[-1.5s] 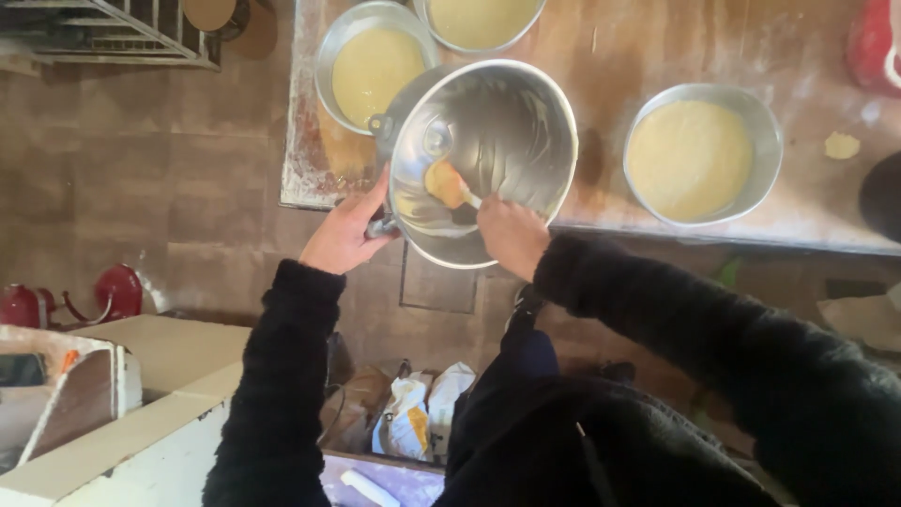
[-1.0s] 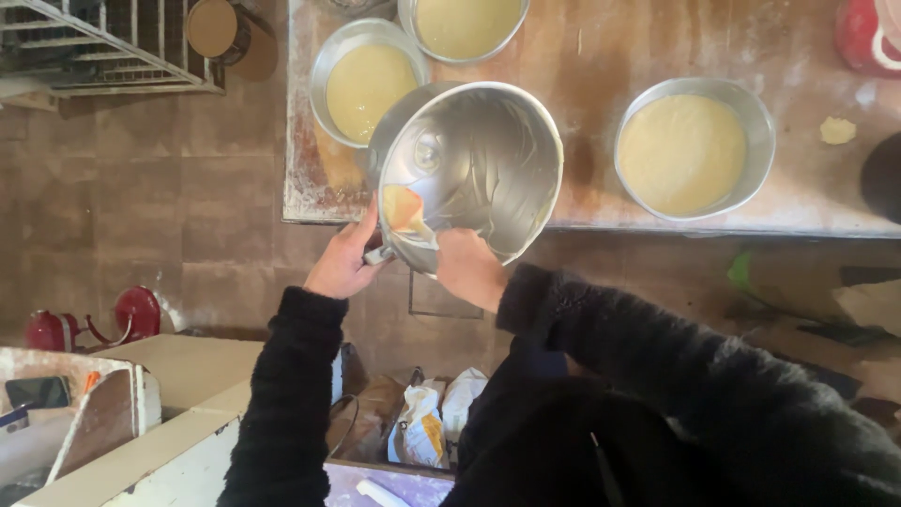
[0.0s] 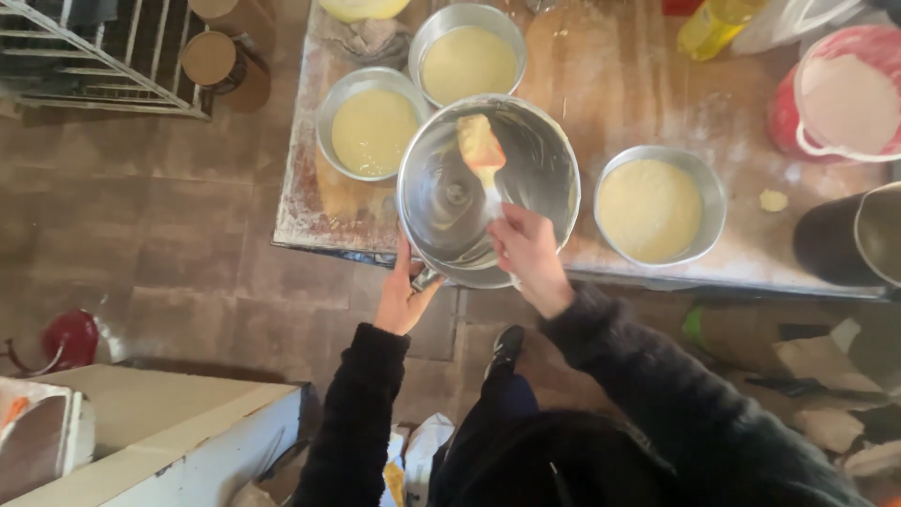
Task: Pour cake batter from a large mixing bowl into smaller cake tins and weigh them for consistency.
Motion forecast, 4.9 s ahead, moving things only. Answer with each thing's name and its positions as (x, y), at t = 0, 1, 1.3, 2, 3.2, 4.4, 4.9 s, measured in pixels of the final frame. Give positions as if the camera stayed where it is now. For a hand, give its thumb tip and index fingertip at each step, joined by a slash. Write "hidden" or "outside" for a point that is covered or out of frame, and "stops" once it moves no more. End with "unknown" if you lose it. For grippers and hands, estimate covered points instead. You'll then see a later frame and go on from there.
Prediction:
large steel mixing bowl: (487, 190) (471, 157) (471, 157) hidden hidden hidden hidden
orange spatula with white handle: (487, 172) outside outside outside outside outside outside
left hand: (441, 278)/(400, 224) (730, 277)/(764, 229) outside unknown
right hand: (493, 225)/(485, 223) outside outside outside outside outside outside

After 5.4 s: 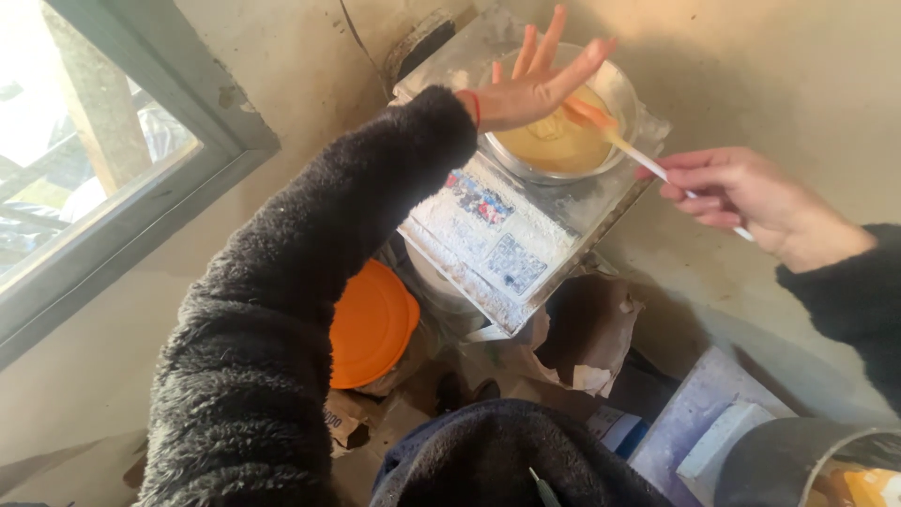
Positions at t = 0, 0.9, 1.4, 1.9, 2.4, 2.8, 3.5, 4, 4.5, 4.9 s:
orange spatula with white handle: (624, 145) (642, 84) (647, 66) (637, 101) (624, 95) (639, 106) (655, 120) (435, 179) outside outside
round metal cake tin with batter: (559, 115) (559, 115) (559, 115) (559, 115) (559, 115) (559, 115) (552, 120) (345, 225) outside outside
left hand: (578, 142)/(593, 72) (531, 100)/(533, 50) (500, 77)/(518, 50) (409, 12)/(508, 64) outside/(574, 52) outside (483, 106)/(477, 118) (258, 258)/(258, 263) outside outside
right hand: (679, 179)/(654, 175) (685, 134)/(673, 110) (707, 116)/(697, 91) (680, 134)/(660, 126) (657, 146)/(645, 128) (673, 160)/(651, 146) (704, 163)/(675, 154) (511, 197)/(483, 193) outside outside

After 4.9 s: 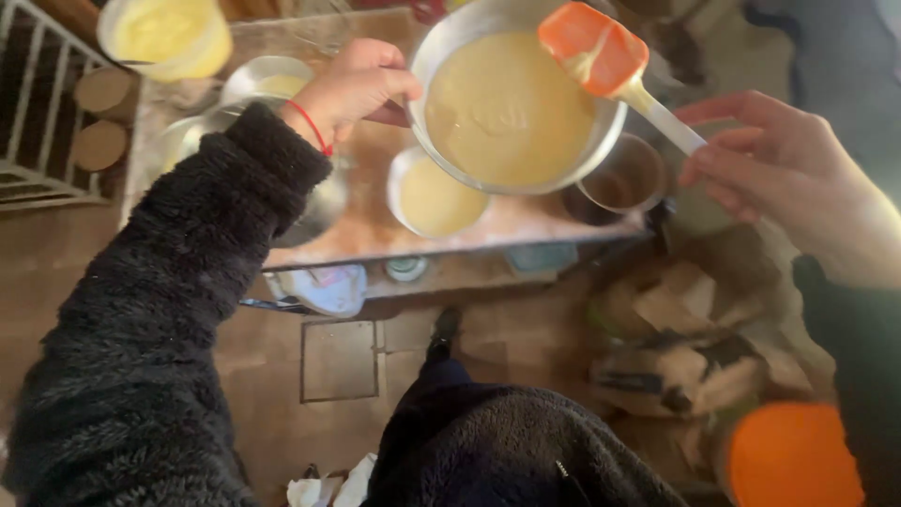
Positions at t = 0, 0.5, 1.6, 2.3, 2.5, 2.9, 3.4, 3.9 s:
orange spatula with white handle: (636, 96) (444, 34) (452, 86) (444, 89) (444, 84) (431, 34) (591, 59) outside
round metal cake tin with batter: (517, 92) (407, 78) (394, 79) (394, 79) (394, 79) (394, 79) (394, 79) hidden
round metal cake tin with batter: (270, 82) (270, 82) (270, 82) (283, 115) (280, 101) (224, 20) outside outside
left hand: (419, 88)/(419, 90) (350, 80)/(348, 72) (306, 102)/(306, 110) (250, 128)/(246, 116) (245, 117)/(242, 105) (180, 48)/(183, 32) (409, 8)/outside (847, 269)/(887, 279)
right hand: (701, 156)/(681, 119) (482, 69)/(472, 52) (479, 107)/(474, 97) (474, 104)/(468, 96) (475, 98)/(468, 92) (468, 52)/(461, 45) (632, 111)/(624, 78) outside

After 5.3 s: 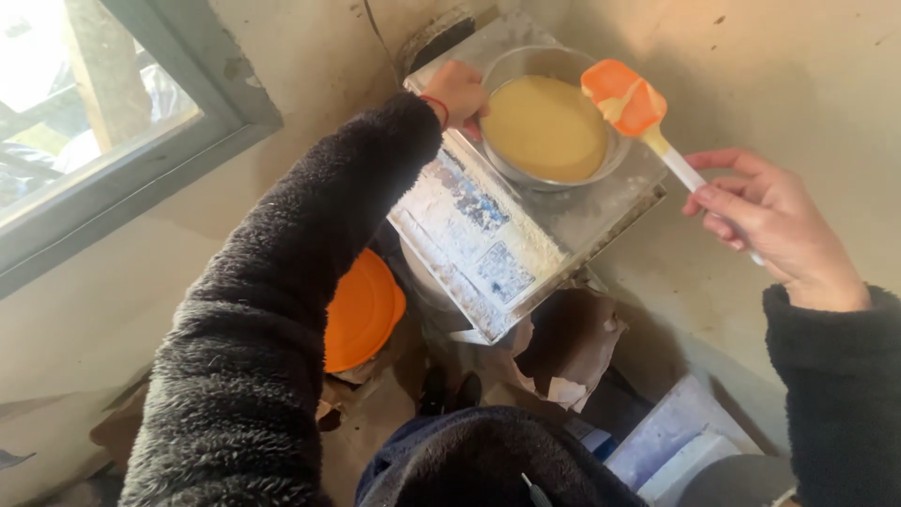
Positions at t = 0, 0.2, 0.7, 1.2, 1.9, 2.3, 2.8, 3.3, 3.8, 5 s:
orange spatula with white handle: (657, 142) (647, 135) (656, 114) (625, 118) (639, 121) (645, 112) (640, 111) (643, 119) (668, 103) (625, 116)
left hand: (485, 103)/(483, 105) (486, 84)/(477, 90) (384, 13)/(399, 50) (546, 185)/(600, 96) (602, 198)/(647, 104) (591, 187)/(636, 79) (599, 185)/(633, 62) (568, 167)/(609, 44) (564, 121)/(578, 35) (585, 113)/(612, 106)
right hand: (703, 191)/(688, 164) (695, 182)/(682, 156) (703, 160)/(692, 134) (671, 163)/(658, 139) (678, 169)/(661, 147) (686, 166)/(668, 139) (690, 170)/(672, 139) (698, 171)/(677, 142) (713, 168)/(702, 132) (698, 169)/(659, 131)

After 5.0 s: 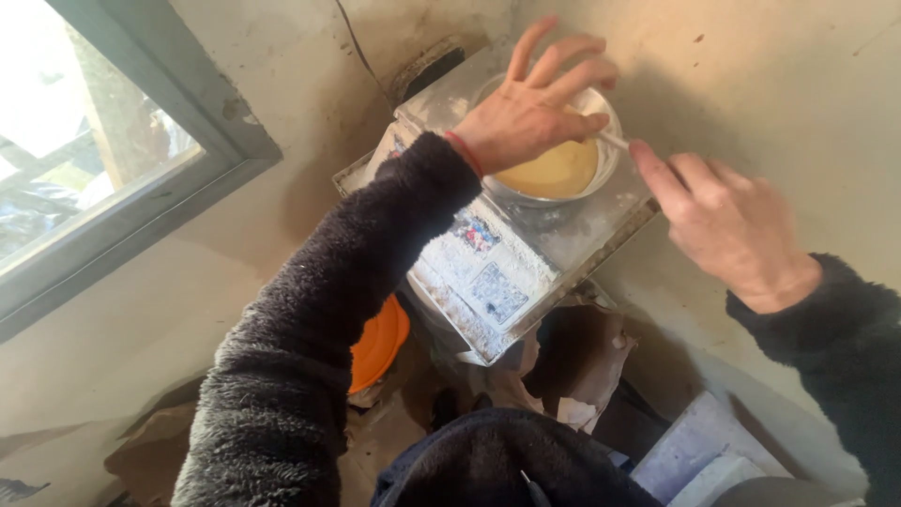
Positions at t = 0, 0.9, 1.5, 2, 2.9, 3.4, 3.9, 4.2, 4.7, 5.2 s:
orange spatula with white handle: (605, 135) (623, 126) (602, 97) (591, 101) (601, 158) (619, 131) (645, 112) (635, 127) (619, 121) (613, 143)
left hand: (568, 134)/(594, 126) (565, 90)/(570, 90) (565, 63)/(575, 67) (568, 83)/(575, 89) (575, 70)/(571, 50) (561, 138)/(558, 109) unknown
right hand: (681, 184)/(639, 148) (690, 179)/(670, 141) (643, 165)/(637, 122) (627, 164)/(619, 121) (669, 215)/(635, 175) (681, 191)/(654, 152) (727, 168)/(699, 130) (701, 184)/(683, 144) (680, 179)/(660, 145) (681, 184)/(661, 150)

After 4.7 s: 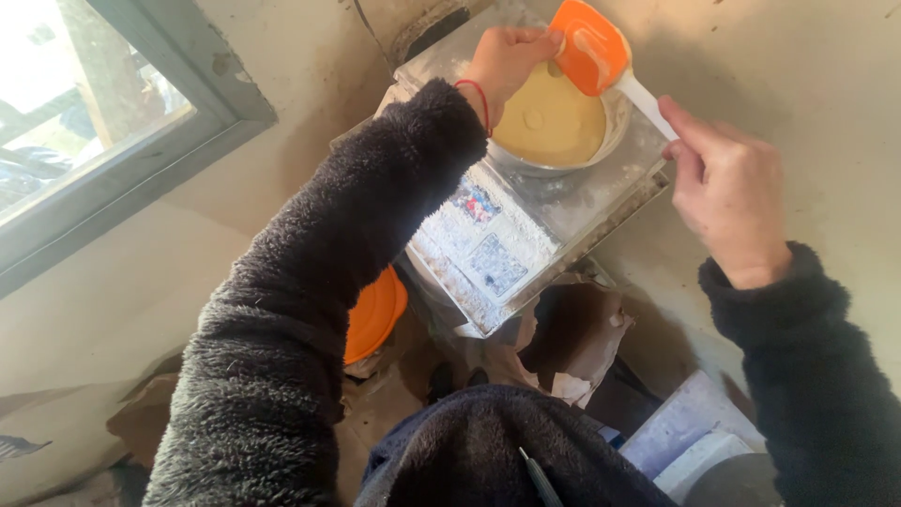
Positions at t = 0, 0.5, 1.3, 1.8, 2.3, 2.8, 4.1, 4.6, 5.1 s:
orange spatula with white handle: (625, 82) (617, 105) (646, 68) (622, 111) (461, 177) outside outside outside outside
left hand: (563, 36)/(563, 54) outside/(582, 49) (564, 9)/(561, 9) (586, 114)/(597, 42) (398, 336)/(337, 232) outside outside outside outside
right hand: (685, 145)/(667, 108) (686, 149)/(667, 114) (704, 114)/(704, 74) (652, 164)/(638, 168) (510, 204)/(496, 245) outside outside outside outside

